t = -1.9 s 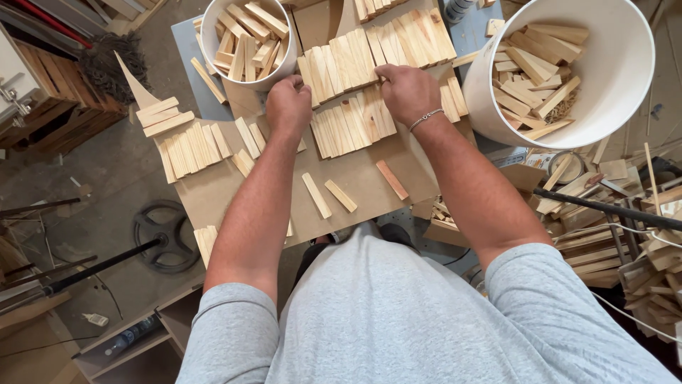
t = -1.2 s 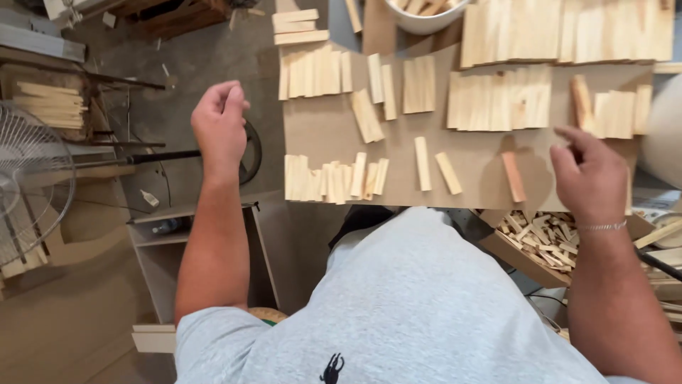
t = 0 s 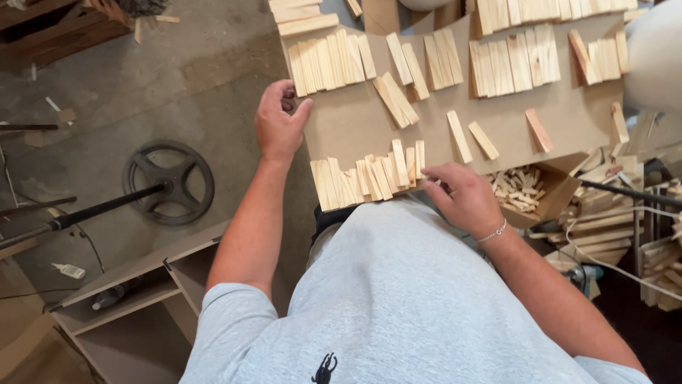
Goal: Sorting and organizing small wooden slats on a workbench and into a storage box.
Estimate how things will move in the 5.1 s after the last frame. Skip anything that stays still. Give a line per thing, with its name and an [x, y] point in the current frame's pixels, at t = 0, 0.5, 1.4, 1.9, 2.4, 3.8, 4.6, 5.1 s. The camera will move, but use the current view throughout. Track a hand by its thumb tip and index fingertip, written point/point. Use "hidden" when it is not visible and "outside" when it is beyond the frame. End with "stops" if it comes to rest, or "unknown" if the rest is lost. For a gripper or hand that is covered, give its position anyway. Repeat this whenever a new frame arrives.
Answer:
small bunch of pale slats: [395, 100] [395, 100] [395, 100] [390, 100] [478, 151] [474, 136] [475, 139] [466, 139]
left hand: [309, 104]/[293, 84] [312, 182]/[298, 169] [364, 183]/[352, 161] [377, 172]/[369, 158] [341, 186]/[338, 181] [464, 169]/[471, 147] [405, 92]/[413, 71] [430, 110]/[413, 71]
right hand: [427, 185]/[424, 172] [423, 180]/[422, 166] [432, 175]/[443, 152] [391, 130]/[408, 120] [470, 180]/[482, 171] [486, 168]/[488, 152] [463, 174]/[488, 159] [451, 168]/[475, 159]

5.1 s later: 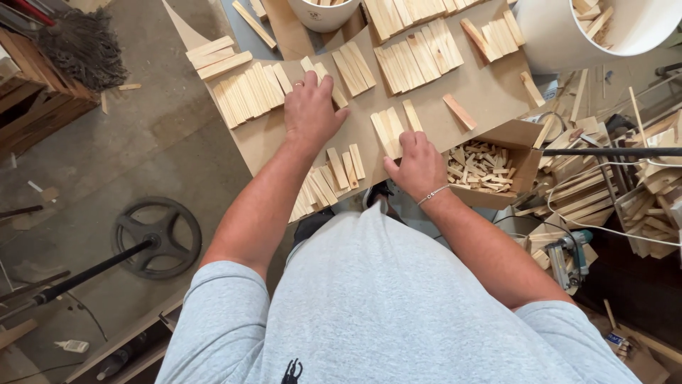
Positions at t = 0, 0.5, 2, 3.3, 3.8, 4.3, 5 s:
pinkish wooden slat: [459, 112] [459, 112] [459, 112] [459, 112] [459, 113] [393, 113] [390, 113]
small bunch of pale slats: [392, 130] [350, 98] [329, 70] hidden [318, 75] stops
single pale wooden slat: [380, 133] [339, 102] [314, 73] hidden [306, 80] stops
bunch of four pale slats: [354, 68] [354, 68] [354, 68] [360, 76] [377, 121] [372, 117] [371, 118]
whitish wooden slat: [309, 69] [309, 99] hidden hidden [296, 116] stops
yellowish wooden slat: [330, 85] [325, 114] hidden [309, 131] stops
left hand: [350, 111]/[326, 81] [334, 148]/[328, 121] [332, 108]/[327, 82] [355, 60]/[360, 63] [367, 117]/[382, 96] [383, 146]/[375, 110] [375, 148]/[372, 122]
right hand: [388, 160]/[405, 146] [344, 127]/[365, 117] [341, 100]/[339, 97] [398, 161]/[393, 158] [471, 124]/[478, 117] [400, 128]/[409, 129] [401, 138]/[399, 116]

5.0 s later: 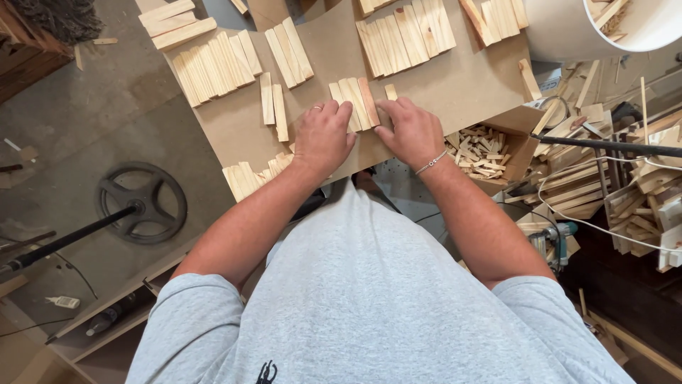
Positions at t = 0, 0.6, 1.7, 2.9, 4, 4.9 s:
pinkish wooden slat: [369, 101] [368, 99] [381, 123] [434, 101] stops
bunch of four pale slats: [351, 103] [353, 104] [353, 99] [347, 102] [207, 60] [222, 128]
left hand: [351, 138]/[348, 111] [354, 139]/[349, 118] [367, 131]/[361, 104] [203, 152]/[200, 150] [174, 200]/[178, 198] [216, 168]/[194, 138]
right hand: [378, 131]/[378, 106] [373, 131]/[373, 114] [390, 147]/[391, 138] [337, 129]/[354, 112] [201, 87]/[211, 61] [217, 150]/[227, 133]

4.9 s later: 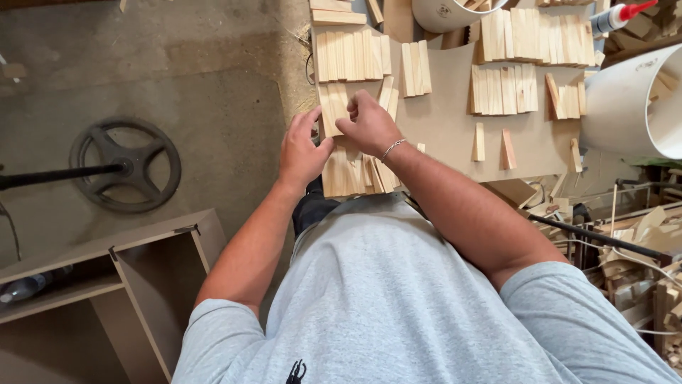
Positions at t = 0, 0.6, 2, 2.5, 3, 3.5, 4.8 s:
handful of thin pale slats: [336, 175] [336, 175] [336, 175] [336, 175] [336, 175] [331, 167] [394, 172]
narrow pale wooden slat: [399, 164] [399, 164] [399, 164] [399, 164] [416, 157] [410, 164] [410, 164]
left hand: [330, 140]/[320, 106] [303, 148]/[298, 133] [371, 134]/[371, 136] [375, 179]/[372, 178] [322, 176]/[314, 169] [351, 159]/[331, 152] [398, 156]/[387, 151]
right hand: [340, 124]/[351, 112] [480, 146]/[485, 147] [513, 196]/[515, 194] [433, 187]/[428, 171] [420, 180]/[426, 168] [425, 180]/[434, 172] [473, 190]/[464, 178]

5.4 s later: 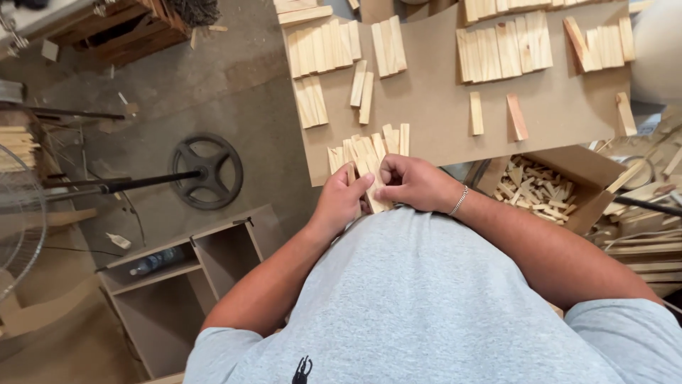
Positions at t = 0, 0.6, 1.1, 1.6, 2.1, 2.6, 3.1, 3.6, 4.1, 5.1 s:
handful of thin pale slats: [368, 176] [292, 63] [298, 56] [315, 53] [311, 47] [315, 47] [309, 55] [330, 46] stops
left hand: [371, 178]/[367, 173] [292, 53]/[286, 64] [293, 47]/[287, 54] [304, 42]/[298, 47] [284, 27]/[289, 35] [295, 31]/[302, 44] [294, 36]/[294, 46] [270, 81]/[274, 88] [313, 79]/[301, 72] [345, 97]/[339, 88]
right hand: [379, 194]/[385, 183] [344, 74]/[347, 68] [316, 58]/[317, 49] [336, 48]/[333, 42] [322, 40]/[317, 36] [311, 42]/[311, 42] [303, 57]/[304, 53] [347, 49]/[343, 40] [353, 38]/[345, 38] [455, 173]/[455, 168]

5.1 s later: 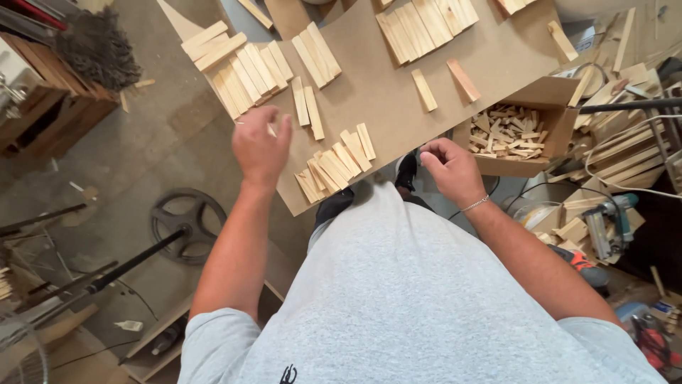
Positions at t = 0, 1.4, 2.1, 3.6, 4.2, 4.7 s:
pinkish wooden slat: [462, 80] [416, 114] [417, 109] [417, 114] [416, 113] [410, 109]
whitish wooden slat: [300, 101] [401, 110] [405, 109] [398, 106] [272, 138] [263, 136]
left hand: [288, 120]/[279, 113] [412, 145]/[408, 118] [410, 142]/[408, 127] [404, 126]/[400, 121] [269, 125]/[261, 139] [304, 174]/[289, 158]
right hand: [423, 155]/[422, 150] [419, 140]/[423, 127] [427, 137]/[423, 122] [426, 136]/[430, 129] [428, 137]/[432, 131] [392, 152]/[396, 141]

